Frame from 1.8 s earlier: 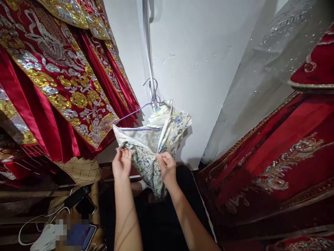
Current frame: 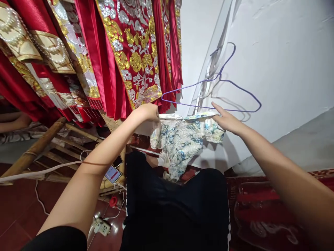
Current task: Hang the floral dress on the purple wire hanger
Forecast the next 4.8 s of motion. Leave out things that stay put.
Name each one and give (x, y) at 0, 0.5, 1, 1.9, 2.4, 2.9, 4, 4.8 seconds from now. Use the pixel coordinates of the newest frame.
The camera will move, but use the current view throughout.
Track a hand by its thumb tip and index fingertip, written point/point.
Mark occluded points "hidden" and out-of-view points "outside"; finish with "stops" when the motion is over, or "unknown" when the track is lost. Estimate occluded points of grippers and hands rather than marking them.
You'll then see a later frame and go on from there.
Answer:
floral dress: (182, 142) (192, 139) (195, 144) (200, 145) (208, 138) (196, 137) (206, 166) (188, 131)
purple wire hanger: (215, 91) (215, 91) (215, 91) (247, 88) (226, 84) (218, 84) (235, 103) (237, 58)
left hand: (158, 122)/(156, 121) (160, 105)/(161, 105) (163, 111)/(160, 114) (186, 93)/(191, 92) (178, 86)/(180, 84) (160, 100)/(160, 97) (210, 100)/(209, 98) (152, 112)/(170, 114)
right hand: (213, 115)/(212, 104) (227, 122)/(223, 124) (232, 121)/(228, 125) (260, 132)/(279, 101) unknown

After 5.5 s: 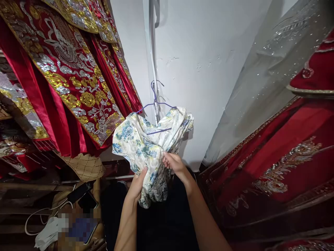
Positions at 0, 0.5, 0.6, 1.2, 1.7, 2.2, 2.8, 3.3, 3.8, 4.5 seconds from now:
floral dress: (152, 150) (155, 150) (155, 151) (159, 146) (159, 146) (157, 143) (160, 146) (162, 150) (163, 170) (155, 158)
left hand: (146, 167)/(144, 161) (151, 168)/(149, 163) (147, 166)/(143, 162) (163, 166)/(163, 166) (171, 171)/(171, 173) (163, 156)/(163, 154) (133, 115)/(136, 118) (137, 154)/(138, 154) (156, 156)/(159, 156) (140, 160)/(137, 165)
right hand: (165, 154)/(165, 164) (168, 158)/(169, 165) (169, 157)/(171, 165) (163, 162)/(163, 169) (167, 128)/(165, 133) (165, 116)/(163, 121) (162, 136)/(165, 141) (170, 153)/(169, 159) (166, 153)/(156, 160) (162, 121)/(161, 122)

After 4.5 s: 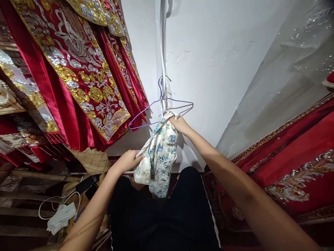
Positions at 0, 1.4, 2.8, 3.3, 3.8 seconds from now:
floral dress: (161, 155) (160, 156) (170, 144) (169, 135) (161, 179)
purple wire hanger: (162, 107) (170, 111) (164, 103) (146, 96) (155, 131)
left hand: (145, 157)/(142, 161) (140, 123)/(144, 114) unknown
right hand: (169, 118)/(168, 118) (178, 131)/(176, 132) (201, 110)/(193, 115) (189, 93)/(177, 102) unknown

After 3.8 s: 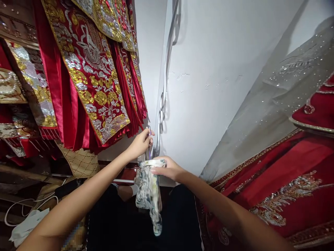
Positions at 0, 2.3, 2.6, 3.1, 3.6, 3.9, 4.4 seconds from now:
floral dress: (150, 188) (159, 158) (158, 155) (158, 149) (157, 148) (156, 151) (160, 150)
purple wire hanger: (150, 139) (163, 117) stops
left hand: (153, 136)/(155, 135) (147, 133)/(139, 122) (155, 130)/(152, 131) (154, 144)/(152, 143) (156, 156)/(156, 155) (154, 156)/(155, 152) (159, 172)/(159, 173)

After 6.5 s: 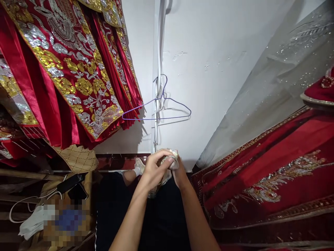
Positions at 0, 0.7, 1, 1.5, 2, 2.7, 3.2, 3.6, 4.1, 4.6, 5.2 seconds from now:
floral dress: (170, 163) (169, 163) (171, 163) (153, 155) (161, 150) (167, 151) (163, 146) (164, 137) (140, 189) (126, 166) (154, 151)
purple wire hanger: (159, 107) (159, 107) (159, 107) (159, 107) (168, 111) (164, 106) (161, 105) (169, 91) (141, 123) (128, 125) (154, 106)
left hand: (171, 155)/(173, 158) (154, 161)/(157, 145) (166, 154)/(165, 158) (131, 150)/(128, 151) (135, 121)/(135, 123) (135, 109)/(135, 106) (132, 111)/(132, 116) (133, 98)/(135, 98) (156, 115)/(147, 130) (137, 110)/(141, 110) (129, 115)/(128, 103)
right hand: (176, 151)/(162, 154) (174, 135)/(169, 129) (178, 140)/(172, 137) (169, 128)/(163, 119) (182, 133)/(176, 130) (206, 125)/(199, 124) unknown

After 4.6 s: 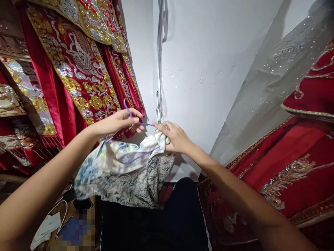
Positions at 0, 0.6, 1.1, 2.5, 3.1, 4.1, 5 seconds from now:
floral dress: (130, 171) (156, 157) (156, 153) (158, 146) (158, 147) (154, 147) (152, 148)
purple wire hanger: (133, 134) (153, 118) stops
left hand: (141, 121)/(144, 120) (133, 124)/(132, 114) (143, 124)/(141, 117) (155, 155)/(156, 149) (154, 156)/(154, 150) (160, 163)/(160, 167) (119, 120)/(122, 123)
right hand: (162, 142)/(153, 122) (175, 133)/(170, 122) (170, 122)/(178, 118) (156, 148)/(156, 153) (155, 148)/(156, 152) (161, 120)/(160, 121) (158, 147)/(158, 152)

